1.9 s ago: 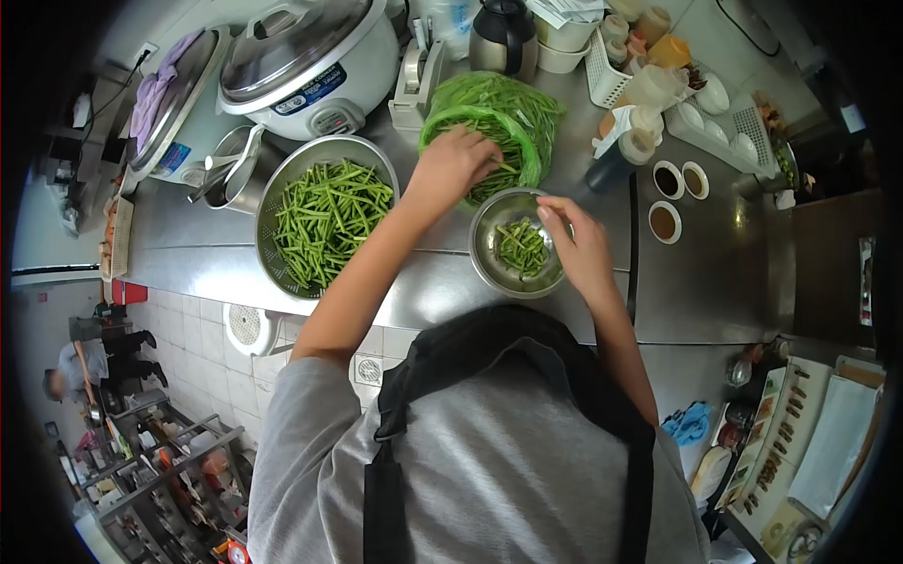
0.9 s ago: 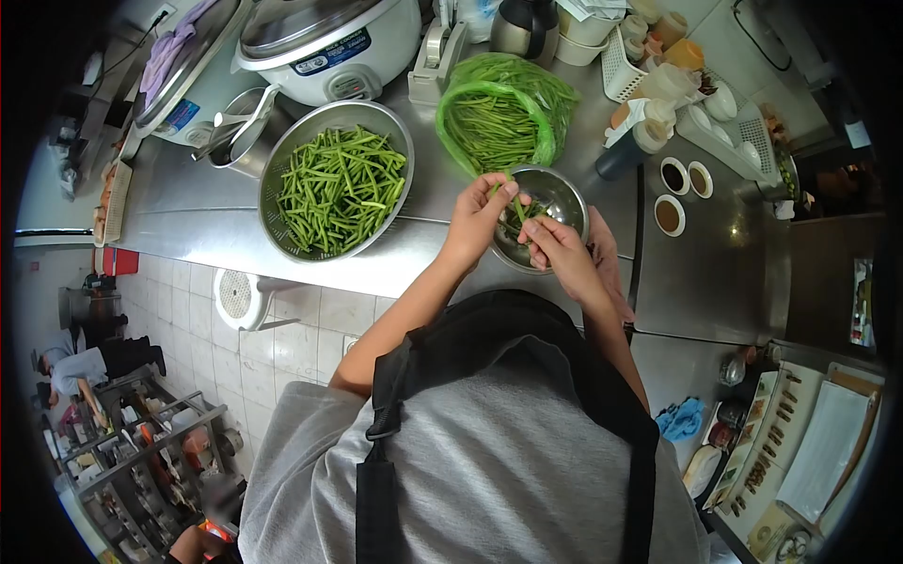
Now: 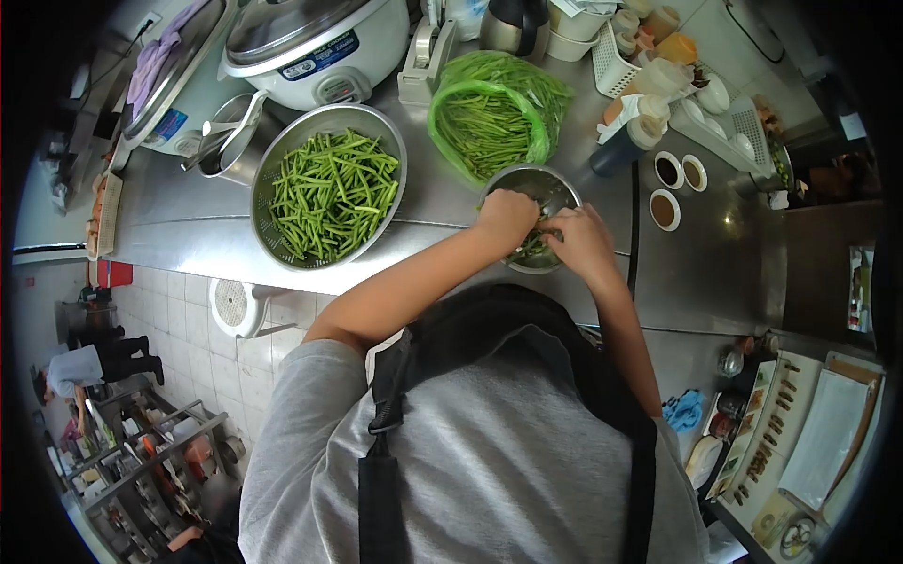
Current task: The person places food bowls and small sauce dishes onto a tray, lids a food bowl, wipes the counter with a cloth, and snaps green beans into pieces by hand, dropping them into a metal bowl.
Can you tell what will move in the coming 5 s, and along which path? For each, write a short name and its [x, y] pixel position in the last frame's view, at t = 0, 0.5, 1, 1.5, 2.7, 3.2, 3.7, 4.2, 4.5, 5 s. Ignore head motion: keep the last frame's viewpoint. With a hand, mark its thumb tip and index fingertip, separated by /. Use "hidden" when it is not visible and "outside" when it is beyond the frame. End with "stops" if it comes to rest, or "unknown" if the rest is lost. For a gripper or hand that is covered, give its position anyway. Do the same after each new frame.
green bean: [480, 189] [480, 198] [479, 206] [525, 215] hidden hidden hidden hidden hidden hidden
green bean: hidden hidden hidden hidden hidden hidden hidden [513, 168] [533, 192] [495, 196]
left hand: [521, 223]/[513, 219] [509, 249]/[494, 240] [494, 219]/[481, 209] [516, 232]/[511, 229] [393, 174]/[375, 163] [508, 156]/[507, 148] [486, 141]/[487, 134] [496, 157]/[500, 142] [513, 211]/[509, 197] [493, 191]/[491, 189]
right hand: [549, 238]/[543, 226] [520, 257]/[521, 246] [519, 231]/[524, 236] [550, 199]/[535, 212] [526, 218]/[513, 212] [522, 258]/[526, 224] [529, 173]/[528, 156] [520, 195]/[525, 208] [565, 177]/[545, 187] [519, 218]/[503, 228]

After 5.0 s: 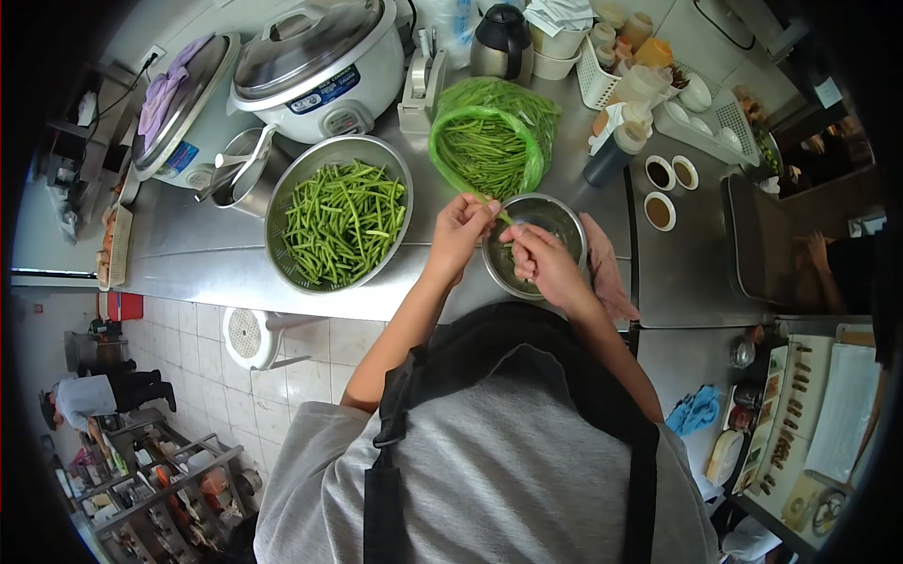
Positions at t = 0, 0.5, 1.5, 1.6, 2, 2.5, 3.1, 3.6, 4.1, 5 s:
green bean: [497, 210] [486, 210] [518, 218] [523, 219] [509, 214] [437, 194] hidden hidden hidden hidden
green bean: hidden hidden hidden hidden hidden hidden hidden [442, 239] [461, 238] [506, 236]
left hand: [494, 205]/[493, 204] [487, 220]/[483, 208] [516, 227]/[524, 213] [521, 233]/[530, 219] [531, 219]/[536, 220] [461, 194]/[460, 191] [499, 192]/[496, 160] [484, 160]/[491, 147] [451, 228]/[443, 211] [491, 239]/[510, 226]
right hand: [520, 228]/[506, 239] [540, 253]/[541, 243] [554, 209]/[539, 229] [562, 211]/[545, 228] [556, 227]/[546, 241] [560, 218]/[543, 224] [524, 259]/[533, 217] [526, 262]/[530, 230] [530, 239]/[539, 240] [518, 244]/[524, 232]

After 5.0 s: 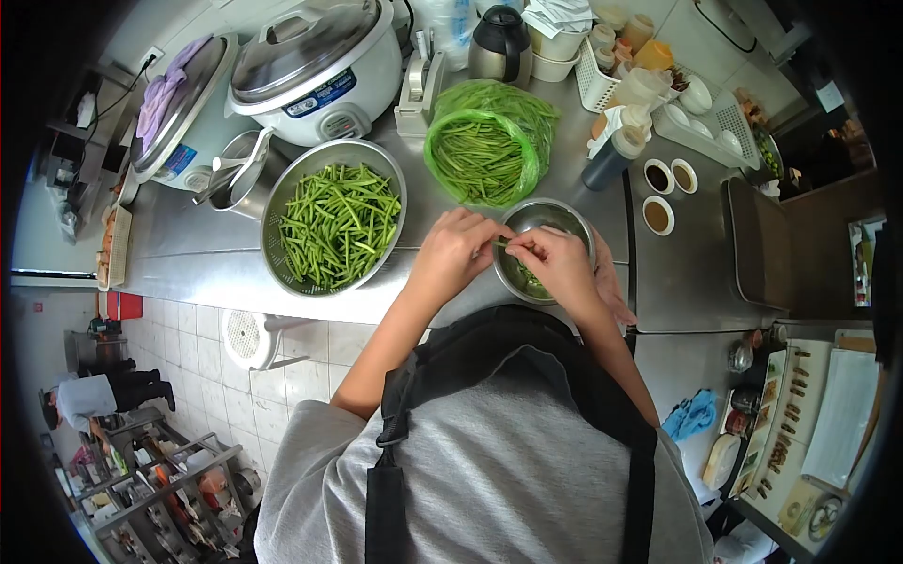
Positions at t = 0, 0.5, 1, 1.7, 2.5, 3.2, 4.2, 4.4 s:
green bean: hidden hidden hidden hidden hidden hidden [530, 228] [502, 233]
left hand: [486, 246]/[505, 233] [515, 228]/[504, 198] [522, 202]/[508, 173] [524, 233]/[542, 215] [351, 192]/[348, 163] [486, 161]/[482, 159] [514, 235]/[517, 226] [511, 221]/[514, 212]
right hand: [513, 250]/[519, 238] [537, 230]/[528, 233] [515, 248]/[509, 259] [524, 270]/[528, 270] [555, 238]/[554, 228] [560, 213]/[560, 198] [566, 221]/[551, 231] [551, 248]/[535, 248]

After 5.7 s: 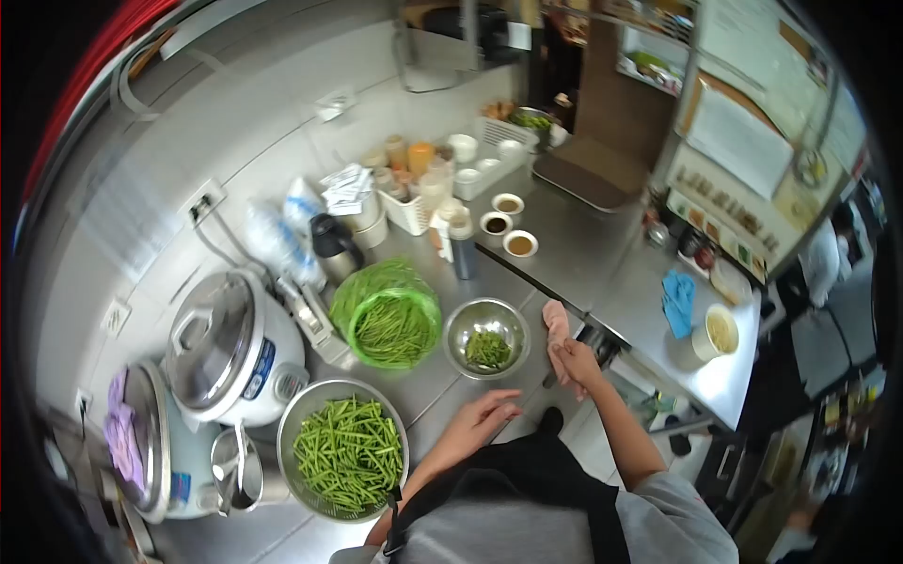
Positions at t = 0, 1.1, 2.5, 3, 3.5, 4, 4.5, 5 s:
translucent plastic lid: hidden hidden [747, 316] [740, 312] [732, 319] [729, 323] stops
pink cloth: [559, 338] [524, 298] stops
left hand: [507, 406]/[512, 394] [637, 364]/[643, 351] [643, 373]/[645, 368] [688, 320]/[688, 318] [718, 303]/[711, 302] [712, 313]/[702, 312] [713, 335]/[697, 326] [715, 340]/[697, 330]
right hand: [555, 344]/[562, 347] [683, 391]/[680, 389] [745, 339]/[749, 321] [740, 325]/[751, 311] [728, 335]/[738, 310] [723, 357]/[735, 311] [724, 359]/[733, 313] [724, 361]/[721, 334]

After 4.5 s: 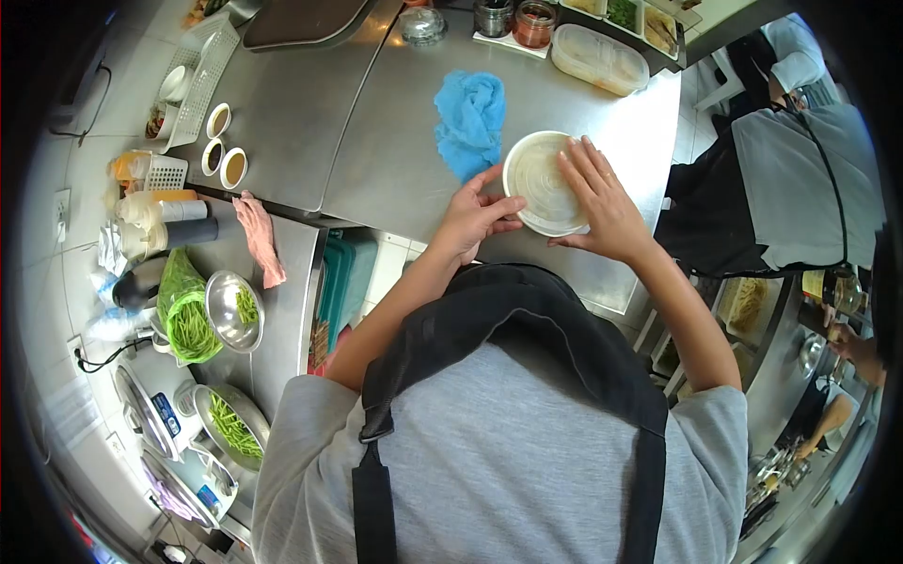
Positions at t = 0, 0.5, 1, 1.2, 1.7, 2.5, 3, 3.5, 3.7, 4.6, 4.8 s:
left hand: [521, 201]/[503, 171] [526, 211]/[505, 179] [523, 213]/[502, 179] [523, 214]/[503, 182] [524, 212]/[503, 179] [231, 306]/[256, 314] [175, 395]/[174, 389] [176, 376]/[180, 369] [176, 373]/[184, 367] [143, 375]/[148, 367] [153, 339]/[162, 325]
right hand: [556, 241]/[566, 151] [561, 239]/[536, 201] [548, 236]/[535, 214] [538, 235]/[533, 219] [543, 239]/[538, 216] [359, 215]/[359, 197] [189, 388]/[184, 385] [169, 363]/[170, 349] [168, 370]/[168, 361] [187, 389]/[188, 373] [224, 329]/[232, 316]

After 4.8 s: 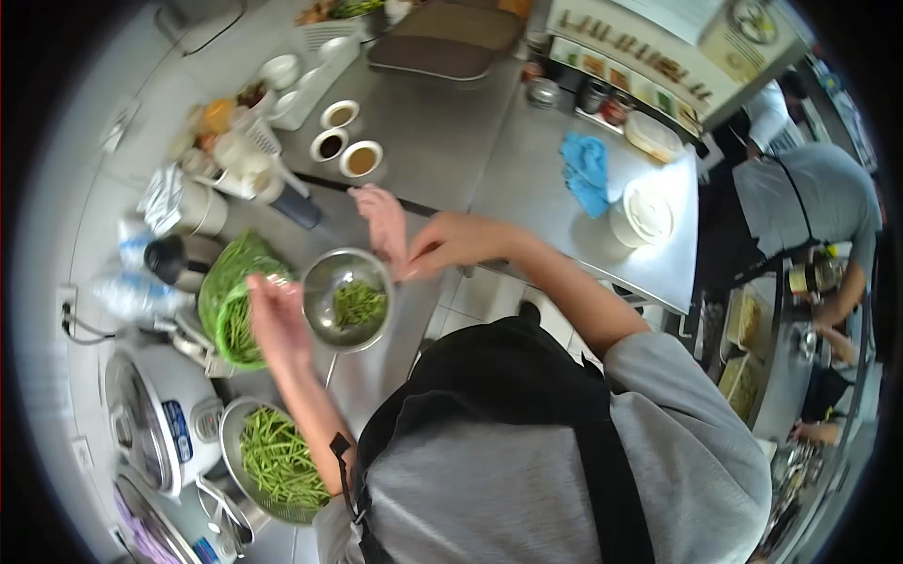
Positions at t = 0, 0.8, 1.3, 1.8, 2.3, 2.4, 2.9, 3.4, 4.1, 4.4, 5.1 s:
white paper food bowl: [642, 214] [642, 214] [636, 215] [648, 204] [648, 155] stops
translucent plastic lid: [648, 211] [648, 211] [641, 213] [655, 201] [653, 150] stops
left hand: [248, 284]/[264, 273] [613, 191]/[585, 189] [611, 206]/[598, 194] [636, 237]/[629, 210] [580, 186]/[575, 173] [574, 190]/[565, 173] [326, 381]/[317, 377] [278, 360]/[272, 361] [288, 326]/[282, 317] [294, 351]/[280, 356] [236, 336]/[235, 340]
right hand: [414, 273]/[412, 268] [669, 198]/[670, 203] [656, 208]/[653, 207] [679, 207]/[672, 199] [638, 168]/[638, 153] [588, 183]/[588, 168] [451, 196]/[447, 168] [328, 336]/[320, 332] [338, 268]/[328, 257] [358, 271]/[350, 255] [310, 269]/[295, 261]

